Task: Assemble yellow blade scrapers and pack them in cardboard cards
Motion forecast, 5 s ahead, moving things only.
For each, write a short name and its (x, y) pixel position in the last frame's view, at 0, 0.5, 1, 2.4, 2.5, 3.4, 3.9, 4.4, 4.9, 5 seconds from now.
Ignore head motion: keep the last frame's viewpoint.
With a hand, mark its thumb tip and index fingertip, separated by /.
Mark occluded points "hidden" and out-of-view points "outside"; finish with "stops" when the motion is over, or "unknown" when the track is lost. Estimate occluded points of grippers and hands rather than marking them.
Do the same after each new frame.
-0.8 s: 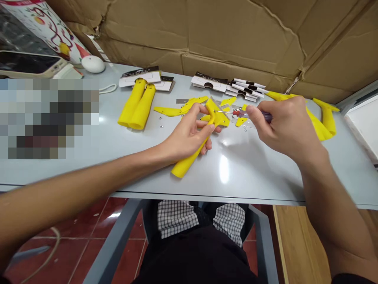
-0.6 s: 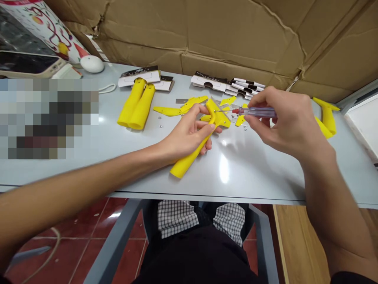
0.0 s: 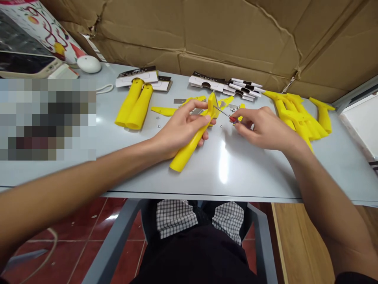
yellow blade scraper: (200, 133) (207, 133) (207, 131) (231, 107) (231, 107) (269, 75) (290, 69) (245, 96) (224, 118) (223, 119)
clear-handled screwdriver: (234, 119) (258, 116) hidden hidden hidden (261, 124) (261, 124) hidden hidden hidden
black and white cardboard card: (207, 81) (207, 81) (207, 81) (205, 76) (206, 78) (218, 108) (225, 119) (224, 115) (224, 139) (225, 139)
left hand: (212, 119)/(209, 108) (215, 123)/(198, 95) (213, 118)/(206, 103) (212, 54)/(209, 57) unknown
right hand: (238, 127)/(230, 125) (257, 122)/(255, 121) (247, 111)/(252, 113) (226, 130)/(227, 118) (226, 130)/(227, 118) (251, 96)/(259, 90) (265, 84)/(275, 81) (229, 109)/(230, 104) (222, 136)/(226, 112) (222, 130)/(226, 112)

